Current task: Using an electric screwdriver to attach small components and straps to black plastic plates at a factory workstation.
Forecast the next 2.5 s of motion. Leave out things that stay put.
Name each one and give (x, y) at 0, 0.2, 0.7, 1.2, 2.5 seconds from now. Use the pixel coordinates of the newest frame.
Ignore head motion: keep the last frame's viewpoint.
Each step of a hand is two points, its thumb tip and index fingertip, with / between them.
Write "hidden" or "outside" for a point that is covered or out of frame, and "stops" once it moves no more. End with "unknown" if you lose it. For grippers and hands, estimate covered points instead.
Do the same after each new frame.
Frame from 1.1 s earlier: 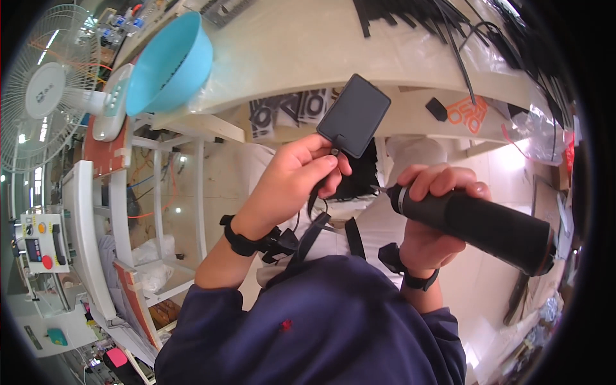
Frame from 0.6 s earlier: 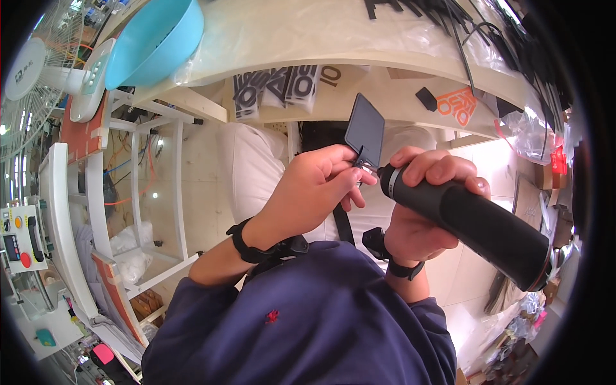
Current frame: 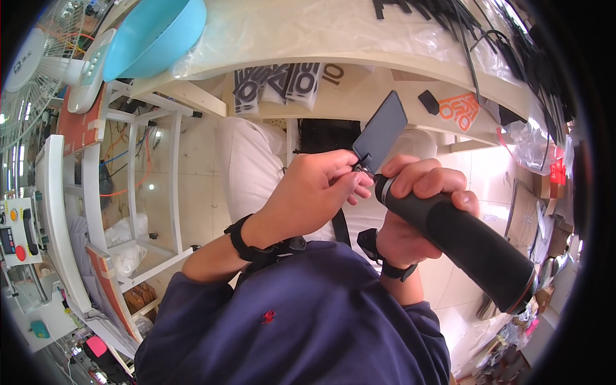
black electric screwdriver: (452, 236) (449, 233) (436, 208) (428, 157) (410, 142)
black rectangular plate with strap: (380, 132) (382, 132) (376, 145) (356, 144) (508, 59)
left hand: (355, 174)/(361, 178) (356, 172)/(361, 178) (349, 177)/(352, 180) (344, 140)/(353, 114) (488, 25)/(494, 29)
right hand: (423, 271)/(469, 196) (414, 265)/(459, 193) (409, 230)/(419, 173) (416, 164)/(414, 140) (402, 145)/(404, 132)

